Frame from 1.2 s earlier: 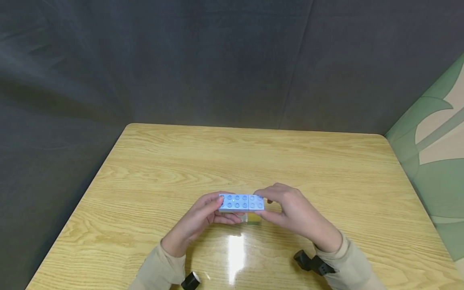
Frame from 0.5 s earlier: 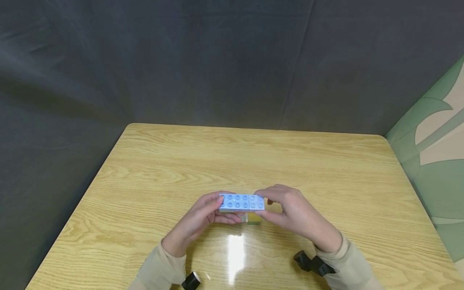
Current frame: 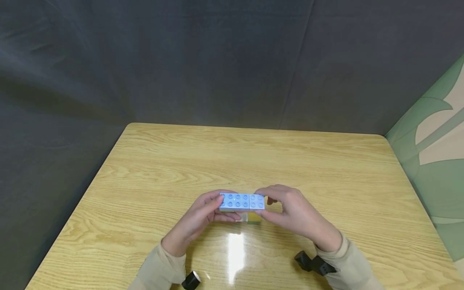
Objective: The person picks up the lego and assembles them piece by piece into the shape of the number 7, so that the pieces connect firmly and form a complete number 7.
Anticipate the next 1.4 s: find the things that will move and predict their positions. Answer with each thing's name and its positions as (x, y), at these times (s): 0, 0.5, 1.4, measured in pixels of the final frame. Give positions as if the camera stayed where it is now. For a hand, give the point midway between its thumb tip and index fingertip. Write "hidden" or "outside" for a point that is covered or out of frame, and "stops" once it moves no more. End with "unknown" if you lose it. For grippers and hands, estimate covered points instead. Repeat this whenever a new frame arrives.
multicolored lego number 7 assembly: (246, 206) (248, 204) (251, 190)
left hand: (237, 197) (236, 194) (231, 186)
right hand: (260, 205) (261, 200) (265, 181)

